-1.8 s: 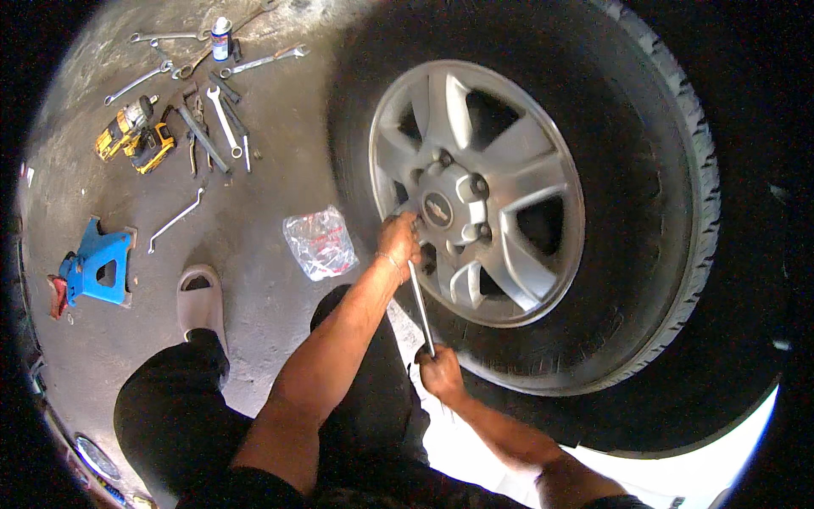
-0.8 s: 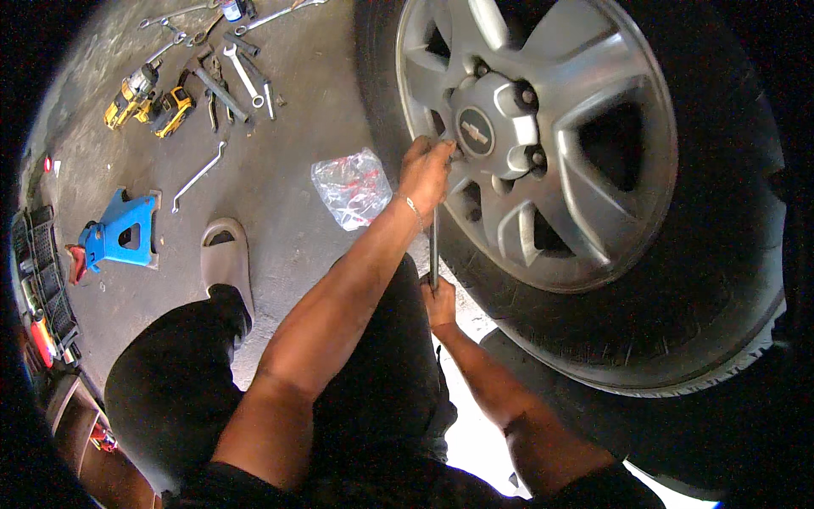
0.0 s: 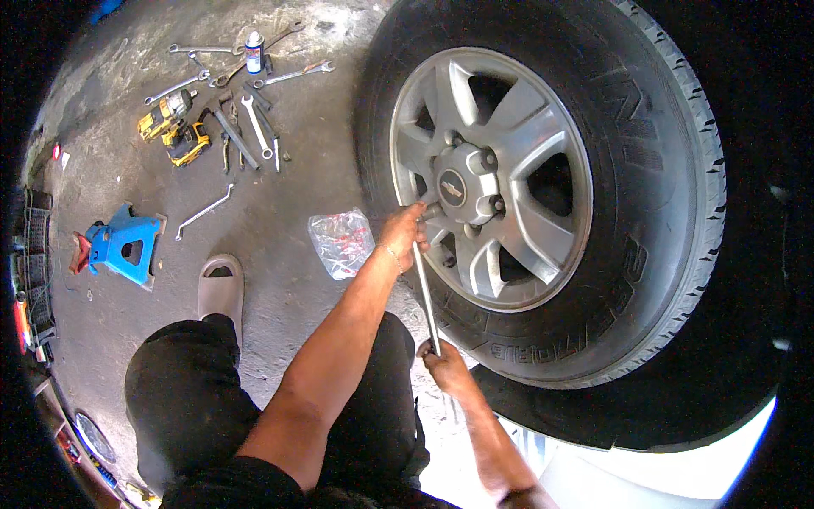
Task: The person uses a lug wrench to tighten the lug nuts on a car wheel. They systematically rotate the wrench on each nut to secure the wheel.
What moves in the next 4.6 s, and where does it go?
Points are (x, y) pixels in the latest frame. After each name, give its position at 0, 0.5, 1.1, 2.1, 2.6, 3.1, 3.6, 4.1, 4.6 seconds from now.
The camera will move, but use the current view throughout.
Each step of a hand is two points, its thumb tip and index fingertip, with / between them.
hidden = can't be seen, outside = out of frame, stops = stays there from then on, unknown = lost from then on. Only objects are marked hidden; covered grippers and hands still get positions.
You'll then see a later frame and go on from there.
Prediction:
long steel lug wrench with socket: (427, 300) (475, 310) (456, 309) (442, 312) (433, 308) (432, 307) (405, 313) (469, 277) (486, 244)
left hand: (422, 203)/(423, 214) (432, 194)/(440, 208) (421, 209)/(430, 229) (425, 229)/(427, 228) (426, 224)/(420, 220) (426, 213)/(417, 223) (370, 213)/(370, 225) (414, 192)/(412, 205) (430, 200)/(434, 218)
right hand: (426, 358)/(422, 357) (489, 369)/(480, 353) (472, 358)/(475, 358) (448, 355)/(450, 361) (430, 352)/(431, 356) (429, 349)/(430, 352) (422, 371)/(418, 372) (483, 315)/(490, 324) (518, 223)/(519, 254)

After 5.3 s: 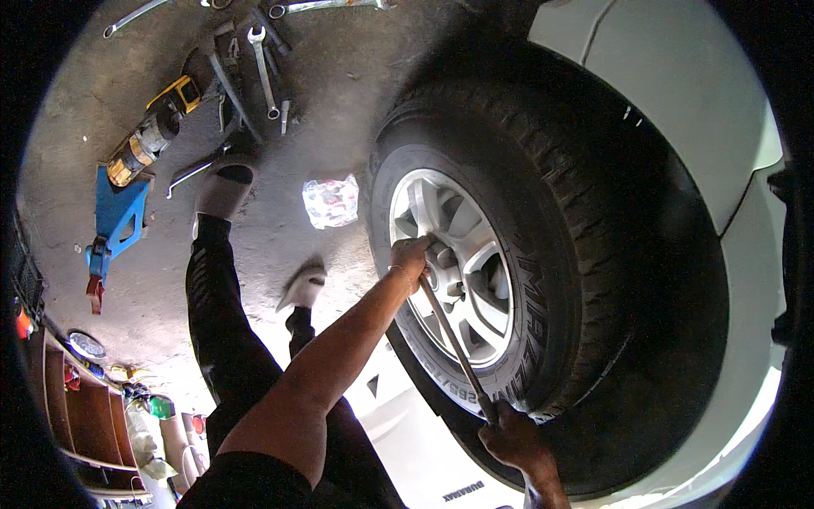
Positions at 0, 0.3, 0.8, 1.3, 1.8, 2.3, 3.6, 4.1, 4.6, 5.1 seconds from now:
long steel lug wrench with socket: (454, 341) (448, 333) (432, 342) (427, 334) (412, 332) (403, 312) (386, 276) (383, 267) (379, 265) (380, 274)
left hand: (428, 238)/(427, 250) (428, 234)/(427, 249) (425, 223)/(420, 234) (421, 221)/(420, 235) (418, 224)/(418, 233) (421, 219)/(415, 230) (421, 216)/(400, 213) (427, 224)/(406, 207) (422, 229)/(401, 214) (409, 229)/(396, 223)
right hand: (481, 427)/(489, 418) (459, 395)/(473, 377) (438, 413)/(431, 408) (431, 403)/(442, 388) (408, 383)/(417, 380) (394, 347)/(398, 344) (373, 290)/(372, 297) (369, 276)/(368, 276) (361, 277)/(360, 285) (364, 292)/(366, 294)

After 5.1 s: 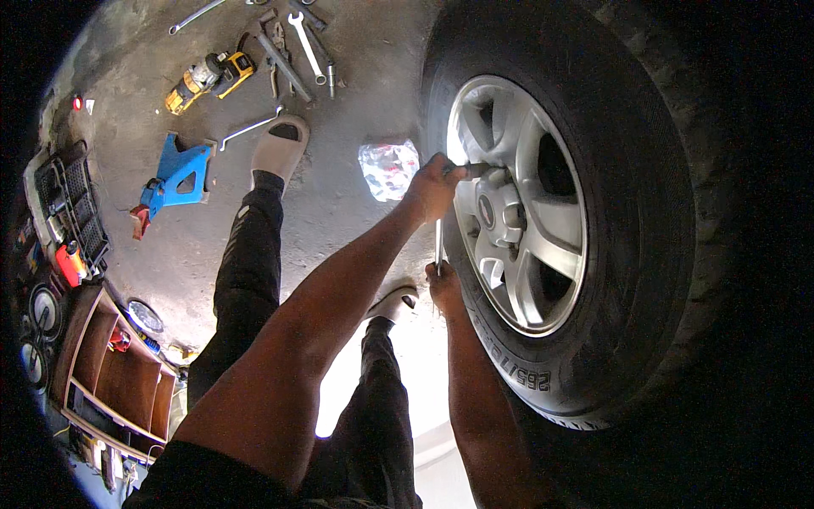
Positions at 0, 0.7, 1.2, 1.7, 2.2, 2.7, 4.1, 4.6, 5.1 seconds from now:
long steel lug wrench with socket: (439, 237) (469, 294) (464, 270) (461, 266) (460, 264) (463, 262) (489, 323) (468, 287) (453, 258)
left hand: (461, 168)/(450, 170) (475, 166)/(469, 185) (476, 166)/(470, 188) (477, 168)/(461, 187) (479, 166)/(461, 189) (477, 166)/(462, 188) (491, 177)/(486, 198) (491, 165)/(485, 182) (490, 169)/(473, 163)
right hand: (425, 265)/(429, 271) (465, 342)/(466, 336) (456, 316)/(462, 320) (462, 309)/(463, 319) (459, 305)/(463, 309) (459, 305)/(463, 319) (481, 407)/(495, 409) (456, 341)/(467, 337) (435, 297)/(438, 300)

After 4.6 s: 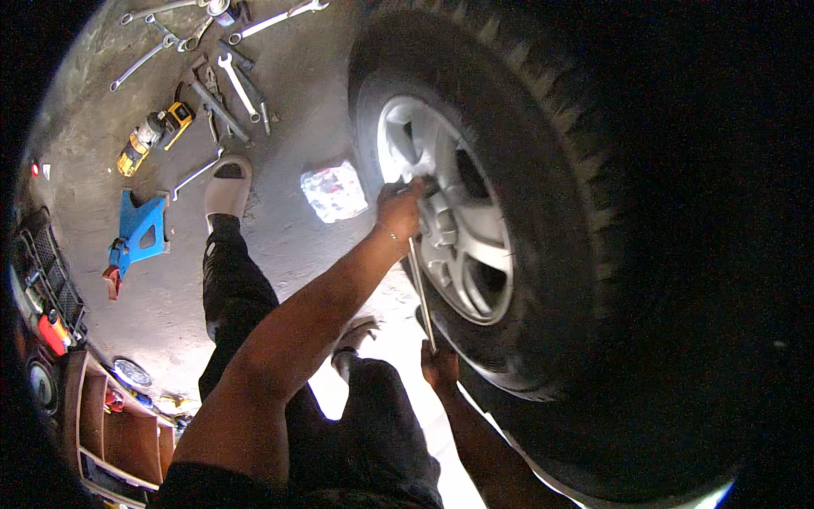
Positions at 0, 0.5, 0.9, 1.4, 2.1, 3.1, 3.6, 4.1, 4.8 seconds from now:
long steel lug wrench with socket: (421, 290) (403, 265) (412, 301) (442, 304) (425, 291) (409, 289) (448, 306) (443, 309) (434, 304)
left hand: (420, 175)/(418, 192) (419, 180)/(404, 176) (405, 181)/(399, 193) (425, 181)/(427, 196) (421, 178)/(415, 188) (405, 178)/(397, 187) (423, 184)/(421, 197) stops
right hand: (422, 341)/(432, 335) (395, 303)/(399, 306) (418, 387)/(427, 388) (462, 395)/(467, 387) (432, 355)/(436, 347) (415, 373)/(415, 369) (468, 405)/(468, 391) (466, 394)/(479, 373) (450, 382)/(461, 361)

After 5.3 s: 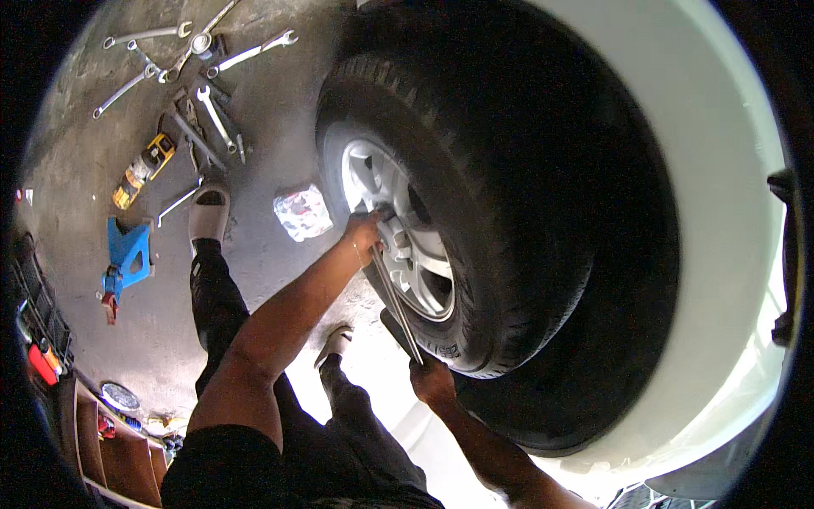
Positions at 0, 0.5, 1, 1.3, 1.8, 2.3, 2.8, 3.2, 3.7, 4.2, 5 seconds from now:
long steel lug wrench with socket: (396, 303) (388, 297) (380, 289) (379, 288) (375, 284) (376, 294) (413, 315) (420, 307) (416, 306) (412, 309) (400, 339)
left hand: (381, 210)/(382, 216) (378, 207)/(380, 213) (374, 208)/(378, 215) (374, 208)/(380, 213) (375, 204)/(372, 212) (366, 208)/(355, 206) (380, 205)/(378, 215) (386, 208)/(387, 221) (386, 207)/(389, 224) (385, 211)/(387, 221) (373, 243)/(366, 248)
right hand: (415, 363)/(418, 357) (398, 349)/(401, 352) (388, 339)/(390, 340) (381, 333)/(385, 331) (375, 323)/(376, 320) (383, 355)/(382, 354) (434, 396)/(428, 380) (453, 399)/(459, 382) (447, 383)/(453, 382) (440, 378)/(446, 376) (428, 416)/(430, 411)

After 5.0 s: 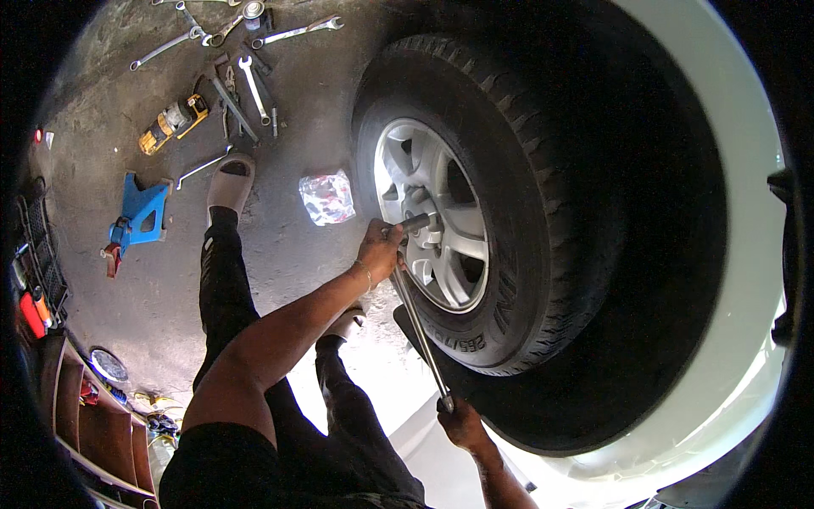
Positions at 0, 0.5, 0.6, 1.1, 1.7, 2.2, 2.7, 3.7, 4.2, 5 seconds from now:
long steel lug wrench with socket: (420, 328) (431, 324) (426, 324) (415, 313) (415, 309) (356, 326) hidden hidden hidden hidden
left hand: (402, 225)/(393, 232) (426, 226)/(416, 227) (428, 229)/(416, 227) (424, 227)/(413, 229) (425, 223)/(411, 223) (319, 218)/(321, 223) unknown
right hand: (440, 415)/(442, 411) (442, 410)/(441, 404) (431, 396)/(431, 390) (411, 369)/(410, 371) (412, 366)/(413, 366) (393, 407)/(392, 399) (122, 319)/(114, 245) unknown

